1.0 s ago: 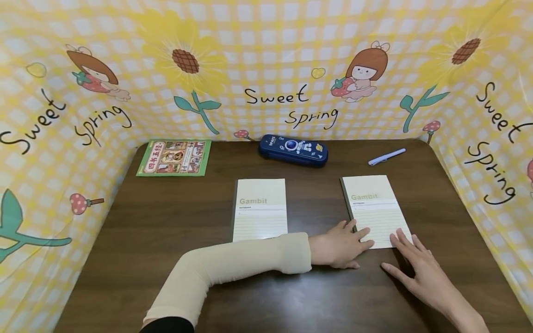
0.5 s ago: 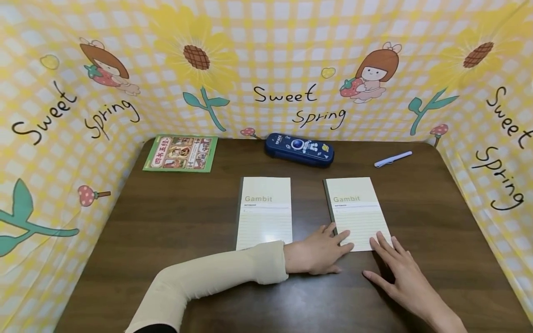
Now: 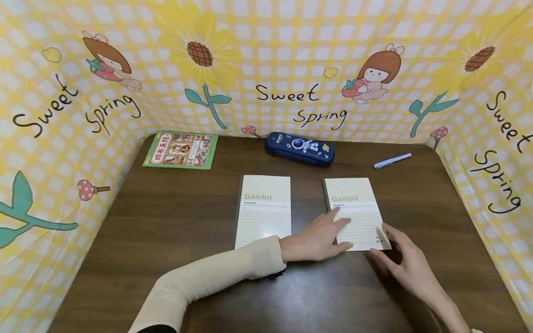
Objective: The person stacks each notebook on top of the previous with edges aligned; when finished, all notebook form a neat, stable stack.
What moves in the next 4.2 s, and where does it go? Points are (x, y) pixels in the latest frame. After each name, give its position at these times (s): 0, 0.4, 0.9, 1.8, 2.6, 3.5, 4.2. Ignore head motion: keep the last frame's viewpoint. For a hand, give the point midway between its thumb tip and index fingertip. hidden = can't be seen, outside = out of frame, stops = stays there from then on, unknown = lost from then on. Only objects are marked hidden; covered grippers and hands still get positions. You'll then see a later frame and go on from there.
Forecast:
pale green Gambit notebook: (356, 214) (357, 214) (354, 216) (362, 221) (320, 205) (265, 211) (262, 213)
left hand: (341, 230) (330, 205) (320, 203) (322, 213) (280, 199) (230, 207) (229, 207)
right hand: (366, 236) (373, 222) (371, 223) (366, 226) (331, 208) (279, 216) (278, 216)

